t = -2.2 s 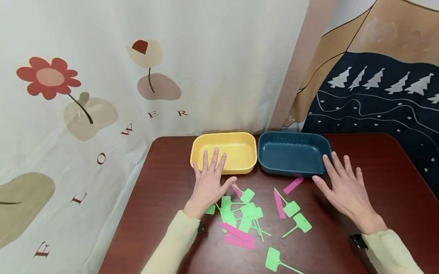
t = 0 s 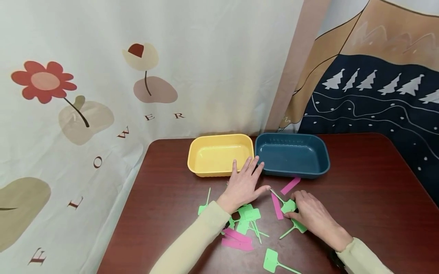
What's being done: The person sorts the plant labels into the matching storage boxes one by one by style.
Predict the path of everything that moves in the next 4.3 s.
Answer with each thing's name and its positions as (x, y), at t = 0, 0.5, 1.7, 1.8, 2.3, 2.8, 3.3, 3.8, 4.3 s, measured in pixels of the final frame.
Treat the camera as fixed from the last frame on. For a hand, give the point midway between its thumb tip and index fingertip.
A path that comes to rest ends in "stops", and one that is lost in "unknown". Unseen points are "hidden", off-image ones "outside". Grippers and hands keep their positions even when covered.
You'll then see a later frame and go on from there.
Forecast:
green T-shaped plant label: (287, 206) (290, 207) (297, 154) (296, 152) (293, 153) (292, 158) stops
right hand: (284, 209) (288, 203) (296, 149) (294, 147) (289, 147) (291, 150) (293, 156) (293, 180) (287, 205)

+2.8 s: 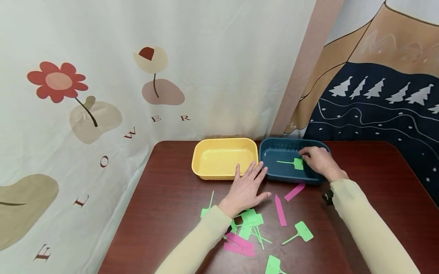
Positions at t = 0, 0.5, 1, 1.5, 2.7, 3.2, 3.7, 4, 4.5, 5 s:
green T-shaped plant label: (302, 232) (302, 232) (302, 232) (302, 232) (294, 236) (293, 237) (290, 234) (292, 222) (300, 201) (300, 175)
right hand: (296, 155) (298, 161) (298, 186) (291, 211) (281, 244) (281, 245) (281, 237) (283, 225) (285, 203) (286, 178)

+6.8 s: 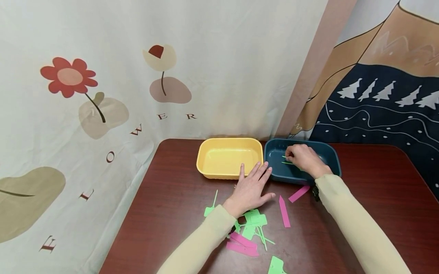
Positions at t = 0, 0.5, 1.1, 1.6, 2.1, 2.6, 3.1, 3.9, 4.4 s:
green T-shaped plant label: (289, 158) (289, 160) (306, 169) stops
green T-shaped plant label: (278, 267) (278, 267) (278, 267) (278, 267) (278, 267) (278, 267) (278, 267) (278, 267) (285, 254)
right hand: (280, 158) (281, 159) (283, 158) (285, 174) (288, 200) (285, 221) (280, 243) (277, 262) (286, 261)

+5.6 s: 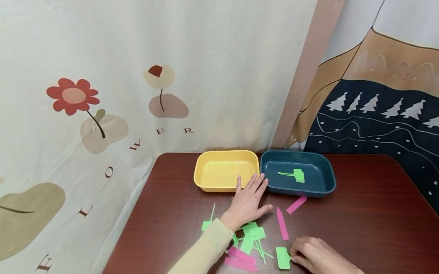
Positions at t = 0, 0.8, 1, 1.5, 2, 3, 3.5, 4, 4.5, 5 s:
green T-shaped plant label: (285, 258) (291, 224) (294, 211) (295, 188) (292, 175) (287, 172) stops
right hand: (288, 264) (292, 229) (295, 216) (296, 193) (294, 178) (286, 173) (287, 176) (287, 166) (302, 166) (313, 179)

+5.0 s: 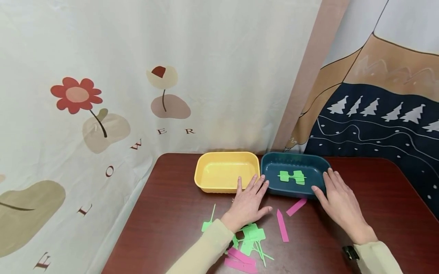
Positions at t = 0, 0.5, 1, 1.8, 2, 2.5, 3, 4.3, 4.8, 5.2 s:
left hand: (265, 195) (259, 194) (227, 193) (206, 208) (206, 211) (207, 216) (205, 218) (198, 217) (198, 215) (203, 220)

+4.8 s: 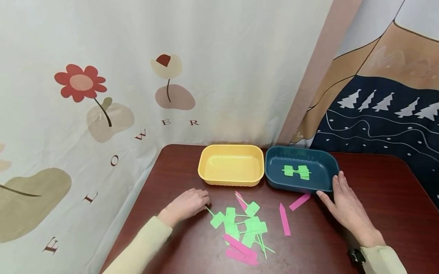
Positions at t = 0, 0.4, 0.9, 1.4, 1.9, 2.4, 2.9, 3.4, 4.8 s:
green T-shaped plant label: (217, 218) (216, 219) (218, 216) (219, 215) (218, 214) (218, 214) (217, 214) (216, 212) (231, 194)
left hand: (201, 207) (206, 212) (204, 211) (209, 213) (212, 216) (212, 216) (211, 216) (212, 214) (226, 193)

